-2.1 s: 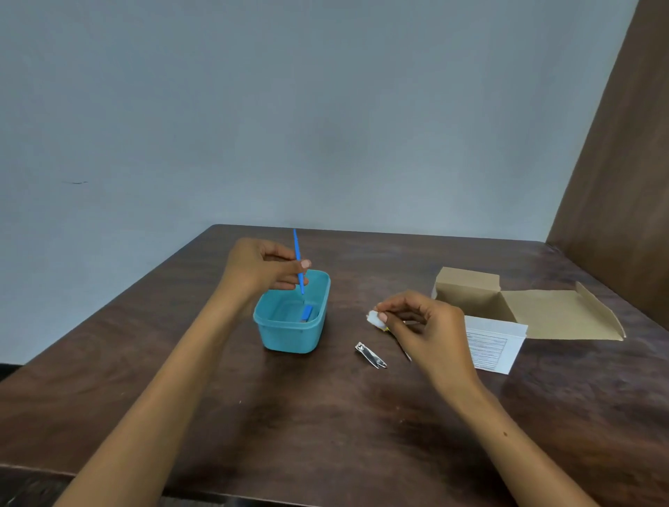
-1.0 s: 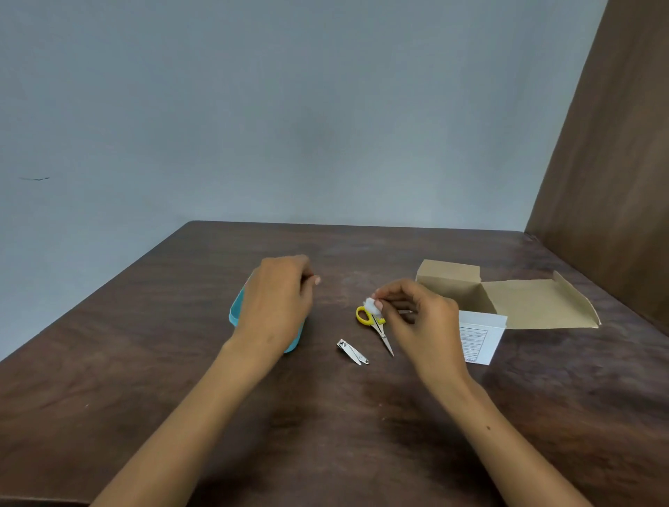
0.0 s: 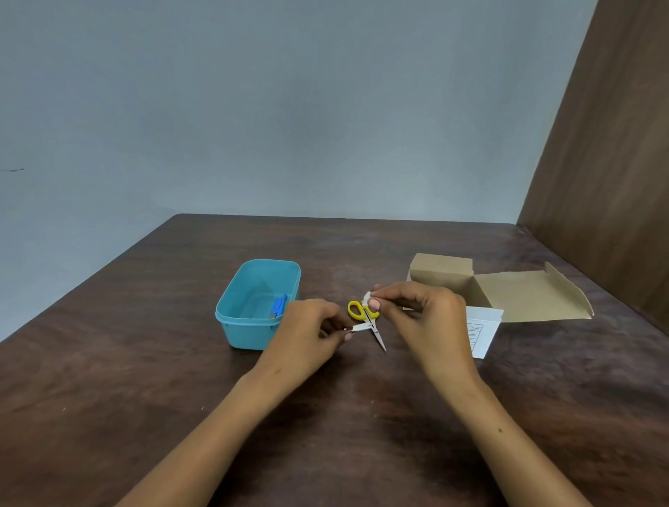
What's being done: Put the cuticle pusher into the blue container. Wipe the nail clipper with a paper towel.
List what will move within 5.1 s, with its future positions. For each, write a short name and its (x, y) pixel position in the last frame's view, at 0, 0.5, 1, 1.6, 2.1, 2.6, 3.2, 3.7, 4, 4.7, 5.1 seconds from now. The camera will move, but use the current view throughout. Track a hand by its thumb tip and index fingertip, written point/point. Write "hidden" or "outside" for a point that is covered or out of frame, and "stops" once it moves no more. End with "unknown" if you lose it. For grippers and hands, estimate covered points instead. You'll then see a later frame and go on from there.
metal nail clipper: (356, 328) (355, 309) (352, 305) (356, 293) (357, 302) (353, 300) (354, 307) (353, 304) (360, 310) (365, 318) (361, 318)
small white paper towel piece: (369, 300) (377, 300) (354, 302) (359, 289) (357, 291) (359, 304) (358, 319) (359, 320) (364, 308) (364, 302) (362, 296)
left hand: (350, 330)/(355, 322) (349, 316)/(350, 304) (350, 309)/(345, 294) (357, 305)/(355, 287) (355, 297)/(370, 290) (351, 296)/(366, 292) (353, 303)/(369, 301) (351, 301)/(367, 300) (356, 305)/(374, 305) (361, 310)/(375, 309) (362, 309)/(378, 306)
right hand: (372, 301)/(369, 294) (383, 296)/(377, 293) (369, 309)/(353, 298) (364, 302)/(362, 287) (369, 305)/(358, 288) (367, 307)/(357, 298) (365, 319)/(352, 312) (367, 315)/(355, 312) (369, 305)/(363, 304) (369, 301)/(365, 296) (373, 301)/(367, 298)

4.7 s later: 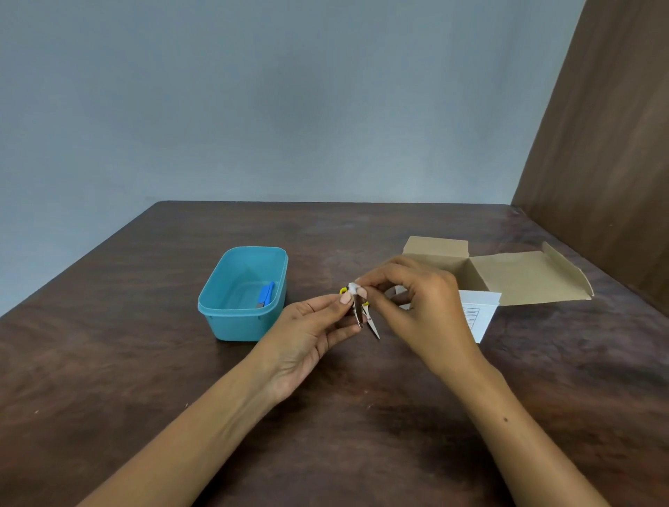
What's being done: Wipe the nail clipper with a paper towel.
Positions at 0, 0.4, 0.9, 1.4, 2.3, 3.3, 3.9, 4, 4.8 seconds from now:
metal nail clipper: (356, 306) (352, 307) (350, 304) (347, 302) (356, 290) (355, 287) (347, 290) stops
small white paper towel piece: (355, 289) (353, 282) (353, 280) (352, 279) (364, 273) (363, 269) (349, 279) (348, 281) (350, 284)
left hand: (352, 298)/(367, 296) (353, 296)/(370, 293) (349, 294)/(366, 293) (346, 292)/(363, 291) (356, 296)/(353, 284) (354, 291)/(362, 283) (344, 288)/(360, 285) stops
right hand: (360, 287)/(356, 283) (364, 287)/(359, 285) (365, 287)/(355, 282) (356, 288)/(353, 280) (371, 277)/(368, 271) (369, 276)/(367, 268) (361, 282)/(351, 272) (358, 287)/(348, 276) (365, 285)/(353, 279)

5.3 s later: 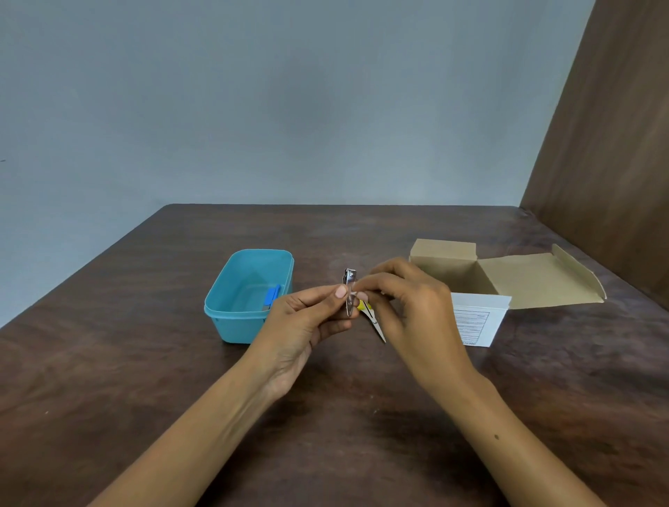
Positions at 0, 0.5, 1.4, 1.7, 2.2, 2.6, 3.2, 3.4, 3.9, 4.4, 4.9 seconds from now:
small white paper towel piece: (353, 294) (357, 287) (349, 309) (359, 321) (358, 302) (356, 297) (347, 318) (374, 282) (359, 282) (360, 286) (354, 297)
left hand: (346, 289)/(362, 288) (348, 290)/(364, 288) (344, 293)/(355, 295) (345, 289)/(359, 293) (354, 300)/(364, 299) (352, 302)/(361, 299) (348, 291)/(355, 298) (350, 287)/(362, 294) (356, 296)/(373, 295) (352, 296)/(364, 291) (348, 294)/(360, 292)
right hand: (366, 287)/(355, 284) (367, 287)/(355, 280) (356, 309)/(345, 304) (365, 315)/(353, 316) (363, 294)/(354, 290) (362, 293)/(351, 289) (358, 310)/(346, 311) (382, 281)/(375, 277) (366, 286)/(362, 282) (362, 287)/(360, 283) (360, 296)/(352, 293)

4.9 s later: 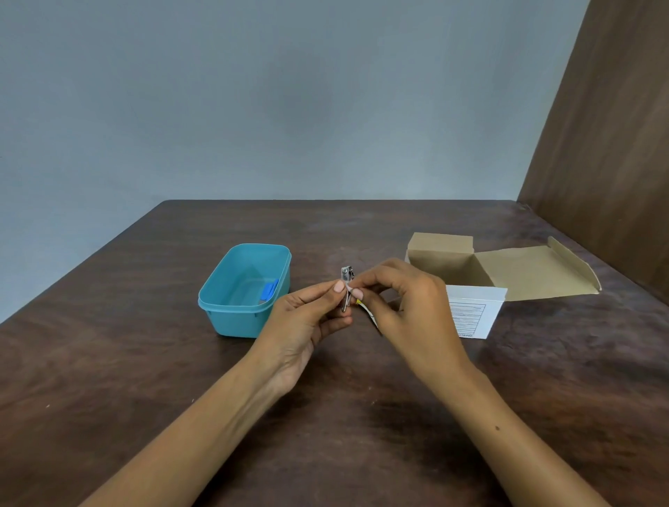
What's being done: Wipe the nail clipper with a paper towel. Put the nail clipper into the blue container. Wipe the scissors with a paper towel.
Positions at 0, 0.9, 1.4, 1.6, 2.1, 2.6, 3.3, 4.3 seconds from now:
metal nail clipper: (346, 289) (351, 291) (341, 285) (339, 274) (269, 273) (271, 282) (274, 293) (274, 293)
yellow-handled scissors: (366, 309) (366, 309) (366, 309) (366, 309) (366, 309) (366, 309) (361, 322) (348, 315)
small white paper towel piece: (351, 290) (357, 307) (347, 310) (350, 303) (335, 303) (359, 283) (379, 278) (372, 284)
left hand: (345, 287)/(357, 285) (352, 282)/(360, 288) (341, 277)/(349, 280) (338, 269)/(345, 270) (271, 270)/(266, 274) (282, 252)/(277, 261) (345, 316)/(373, 299) (353, 333)/(342, 306)
right hand: (357, 289)/(349, 285) (360, 299)/(356, 299) (352, 309)/(347, 308) (356, 305)/(354, 304) (340, 305)/(336, 306) (364, 285)/(360, 287) (383, 273)/(383, 277) (384, 279)/(377, 279)

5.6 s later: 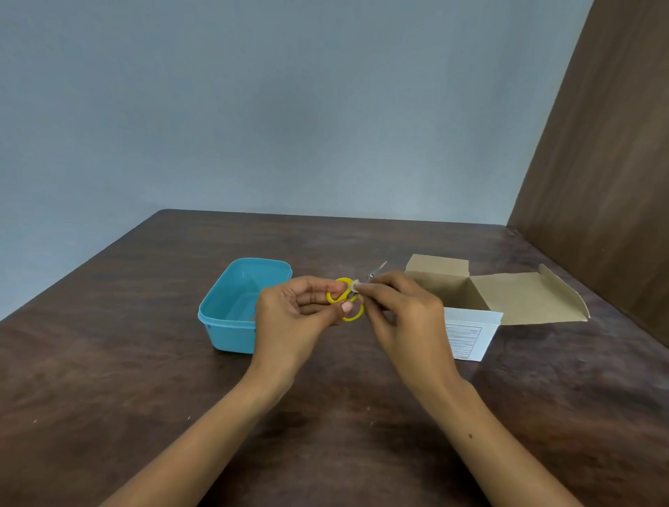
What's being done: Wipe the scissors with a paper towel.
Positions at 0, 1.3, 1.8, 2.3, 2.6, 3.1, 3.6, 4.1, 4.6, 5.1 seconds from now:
yellow-handled scissors: (355, 292) (359, 289) (360, 287) (366, 287) (366, 288) (361, 286) (359, 287) (357, 298) (393, 279) (364, 287)
small white paper towel piece: (355, 286) (360, 280) (359, 278) (387, 262) (392, 259) (359, 277) (349, 281) (349, 282) (347, 287) (344, 292)
right hand: (362, 296)/(357, 285) (372, 296)/(360, 278) (373, 297)/(358, 275) (405, 282)/(391, 259) (411, 279)/(394, 257) (375, 292)/(356, 275) (369, 298)/(347, 279) (368, 292)/(353, 272) (357, 302)/(338, 294) (368, 300)/(352, 288)

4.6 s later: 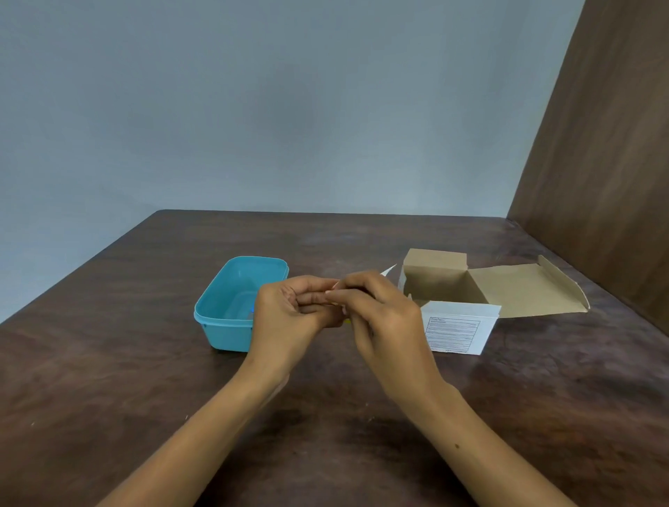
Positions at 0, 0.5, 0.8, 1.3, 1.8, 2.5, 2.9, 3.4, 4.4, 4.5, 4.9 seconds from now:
yellow-handled scissors: (385, 273) (356, 282) (356, 274) (354, 271) (364, 289) (365, 282) (360, 274) (372, 285) (361, 282) (361, 282) (358, 274)
small white paper towel piece: (343, 283) (340, 288) (334, 300) (346, 292) (370, 273) (373, 268) (348, 281) (378, 264) (355, 277) (355, 275) (340, 276)
left hand: (348, 310)/(350, 284) (346, 299)/(343, 277) (335, 280)/(341, 278) (331, 276)/(335, 275) (340, 287)/(345, 275) (350, 285)/(366, 279) (338, 275)/(363, 274) (345, 281)/(376, 286) (345, 279)/(370, 277) stops
right hand: (353, 298)/(334, 290) (365, 296)/(348, 284) (355, 304)/(337, 297) (369, 297)/(355, 287) (377, 287)/(369, 271) (389, 275)/(377, 260) (366, 292)/(352, 275) (398, 274)/(385, 260) (373, 278)/(361, 265) (370, 278)/(360, 265) (355, 288)/(345, 273)

